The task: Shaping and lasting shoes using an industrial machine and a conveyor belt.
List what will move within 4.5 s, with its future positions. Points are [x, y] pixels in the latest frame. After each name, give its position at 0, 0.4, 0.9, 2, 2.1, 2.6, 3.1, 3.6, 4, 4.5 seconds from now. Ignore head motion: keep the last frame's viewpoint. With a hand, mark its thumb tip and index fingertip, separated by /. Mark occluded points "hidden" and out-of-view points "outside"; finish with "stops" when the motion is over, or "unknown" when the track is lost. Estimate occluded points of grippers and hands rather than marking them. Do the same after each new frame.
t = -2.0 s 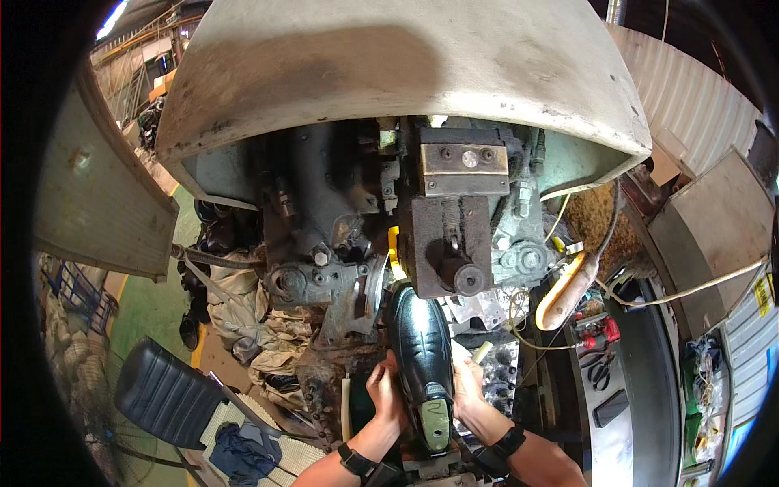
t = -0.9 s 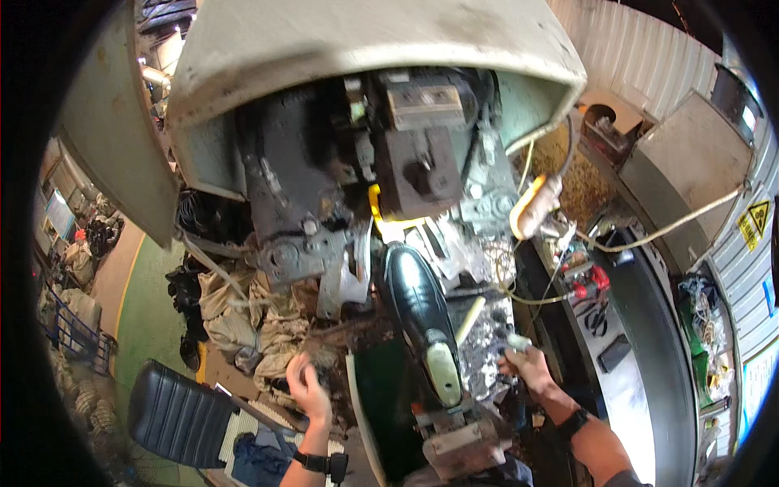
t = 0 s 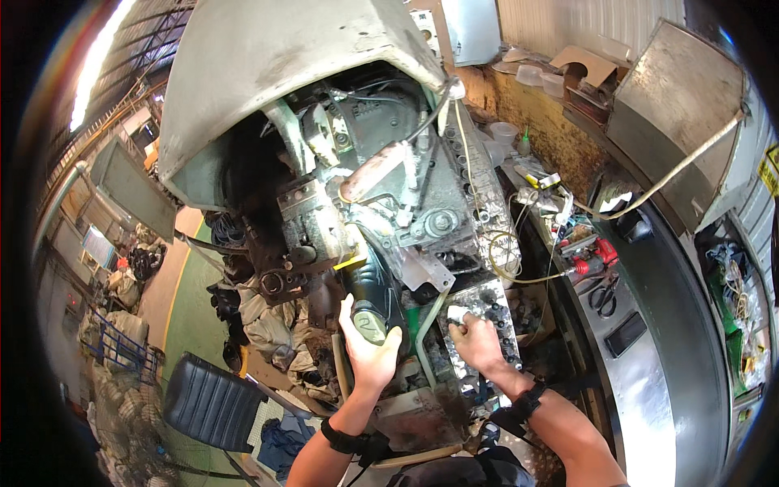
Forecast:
black leather shoe on a green last: [370, 292] [376, 311] [376, 311] [376, 311] [376, 311] [376, 311] [372, 294] [369, 322] [433, 411] [656, 461]
left hand: [394, 332]/[351, 297] [365, 323]/[350, 302] [345, 331]/[344, 323] [336, 326]/[334, 318] [326, 325]/[326, 318] [326, 346]/[330, 355] [347, 363]/[337, 345] [349, 325]/[344, 307] [425, 359]/[419, 338] [579, 421]/[580, 409]
right hand: [452, 327]/[461, 329] [453, 324]/[463, 327] [454, 324]/[464, 326] [459, 324]/[465, 325] [459, 323]/[466, 325] [445, 326]/[459, 328] [376, 351]/[401, 309] [393, 354]/[418, 313] [494, 467]/[502, 423] [656, 467]/[660, 457]

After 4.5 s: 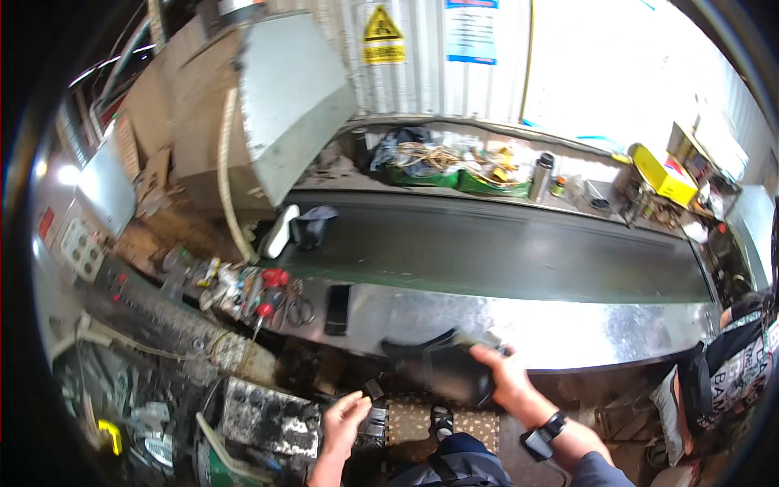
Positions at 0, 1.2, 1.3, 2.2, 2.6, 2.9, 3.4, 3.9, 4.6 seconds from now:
black leather shoe on a green last: [441, 369] [586, 225] [586, 225] [586, 225] [586, 225] [586, 225] [586, 225] [586, 225] hidden
black leather shoe upper: [313, 226] [313, 225] [306, 224] [476, 293] [508, 309] [498, 342] [448, 337] [433, 346] [283, 426]
green shoe last: [281, 231] [281, 231] [281, 231] [326, 234] [434, 315] [441, 321] [455, 356] [448, 373] [326, 465]
left hand: [361, 405]/[358, 394] [324, 243]/[324, 230] [320, 243]/[320, 237] [321, 260]/[321, 233] [450, 368]/[460, 362] [439, 297]/[453, 307] [435, 287]/[430, 296] [428, 312]/[408, 309] [206, 401]/[218, 404]
right hand: [478, 350]/[479, 336] [429, 296]/[435, 289] [418, 289]/[424, 283] [501, 310]/[494, 310] [542, 329]/[536, 328] [528, 365]/[534, 356] [438, 379]/[487, 342] [444, 394]/[458, 360] [290, 413]/[291, 398]

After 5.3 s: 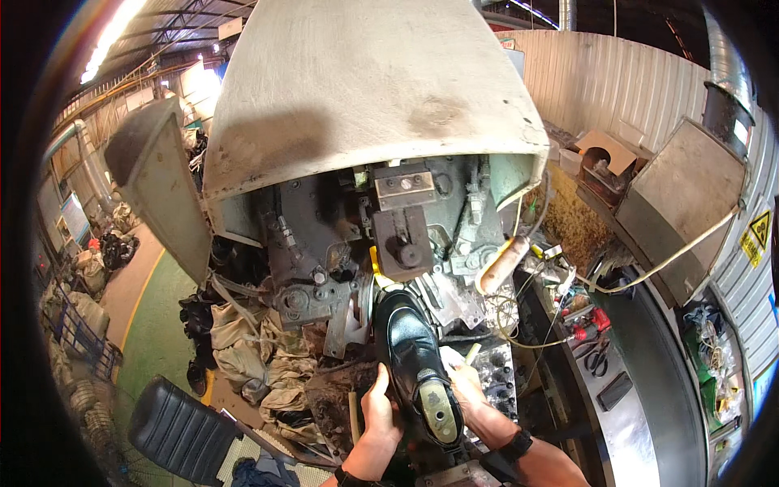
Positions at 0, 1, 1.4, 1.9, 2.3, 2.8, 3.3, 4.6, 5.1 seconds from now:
black leather shoe upper: [411, 353] [417, 359] [418, 362] [413, 339] [413, 349] [413, 353] [402, 334] [415, 340] [412, 356]
green shoe last: [436, 405] [441, 413] [439, 416] [432, 392] [416, 381] [401, 385] hidden [415, 409] [416, 393]
left hand: [380, 367]/[403, 363] [385, 362]/[400, 363] [378, 380]/[381, 376] [461, 390]/[409, 356] [450, 387]/[399, 357] [439, 392]/[396, 362] [426, 370]/[420, 365] [441, 371]/[436, 369] [353, 399]/[353, 391]
right hand: [438, 359]/[436, 357] [440, 348]/[438, 342] [469, 357]/[467, 354] [483, 383]/[486, 381] [476, 389]/[486, 392] [473, 386]/[481, 390] [456, 384]/[460, 383] [475, 382]/[478, 384] [482, 377]/[486, 381]

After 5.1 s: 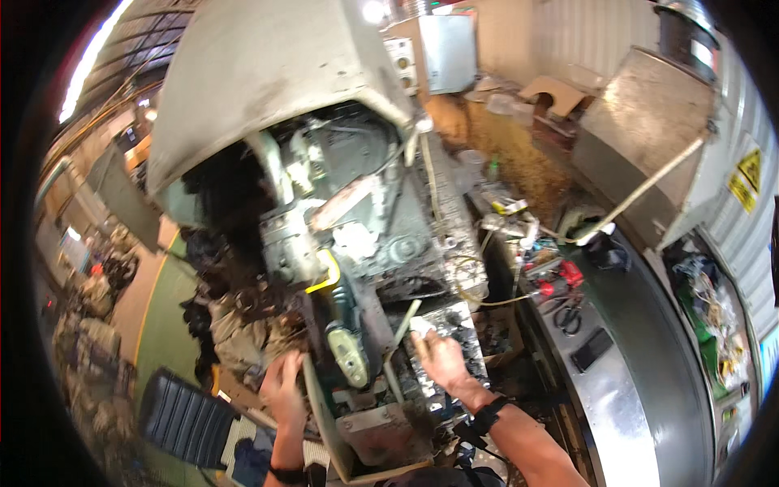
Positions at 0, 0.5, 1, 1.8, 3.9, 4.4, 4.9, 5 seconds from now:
black leather shoe upper: [341, 319] [337, 316] [350, 306] [556, 431] [690, 477] stops
green shoe last: [348, 354] [348, 356] [367, 335] [588, 425] [697, 458] stops
black leather shoe upper: [606, 253] [606, 253] [606, 253] [606, 253] [606, 376] [620, 408] [627, 416] [626, 427]
left hand: [288, 361]/[291, 354] [274, 382]/[277, 377] [316, 370]/[307, 352] [523, 407]/[527, 397] [634, 271]/[632, 266] unknown
right hand: [414, 337]/[423, 341] [342, 344]/[369, 315] [351, 362]/[373, 323] [605, 440]/[613, 429] [642, 386]/[636, 400] [645, 419]/[634, 427] [654, 444]/[646, 443] [650, 462]/[643, 457]

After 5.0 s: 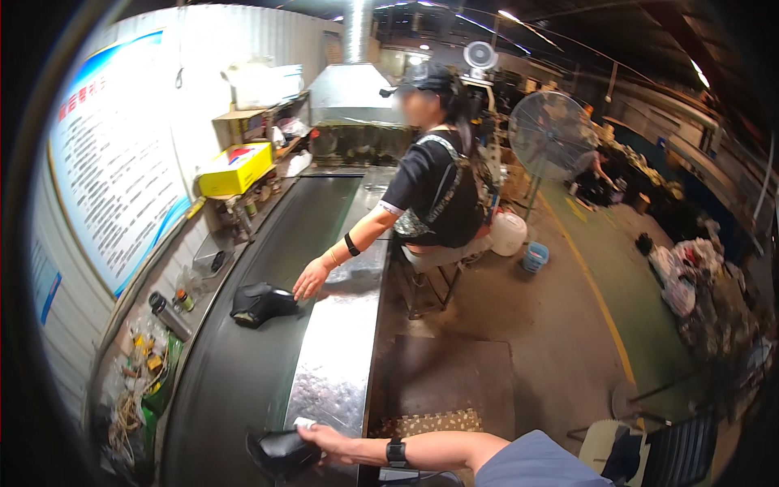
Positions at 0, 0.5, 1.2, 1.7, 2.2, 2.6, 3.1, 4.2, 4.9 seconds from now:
black leather shoe upper: [284, 453] [306, 440] [348, 478] outside outside hidden hidden hidden hidden
green shoe last: hidden [300, 484] [372, 476] outside outside outside hidden outside hidden
left hand: outside [308, 478]/[309, 472] [280, 480]/outside outside unknown
right hand: [297, 428]/[296, 433] [340, 408]/[331, 401] [386, 486]/[343, 455] outside/[335, 481] outside unknown

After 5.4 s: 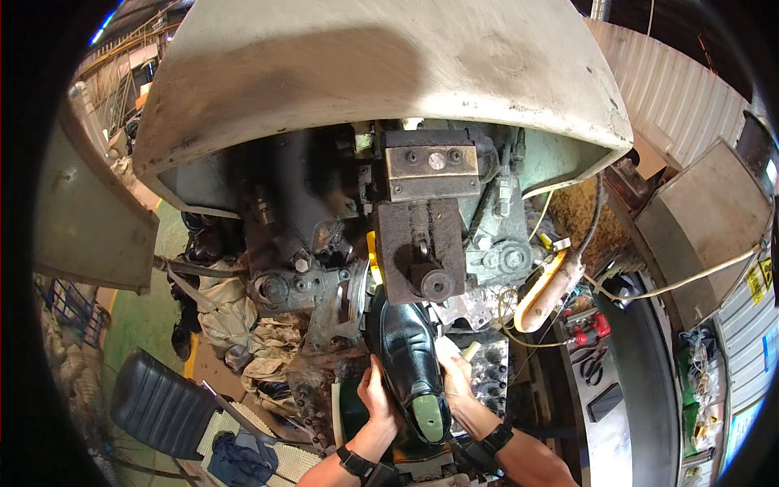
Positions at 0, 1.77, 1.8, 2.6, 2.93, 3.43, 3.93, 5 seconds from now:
left hand: [369, 359]/[388, 354] [374, 360]/[406, 350] [369, 362]/[401, 350] [426, 399]/[395, 361] [530, 459]/[537, 446] [543, 468]/[541, 463] [589, 449]/[596, 439] [590, 399]/[589, 393]
right hand: [436, 348]/[435, 343] [447, 355]/[431, 345] [445, 354]/[428, 344] [568, 465]/[563, 463] outside outside outside outside

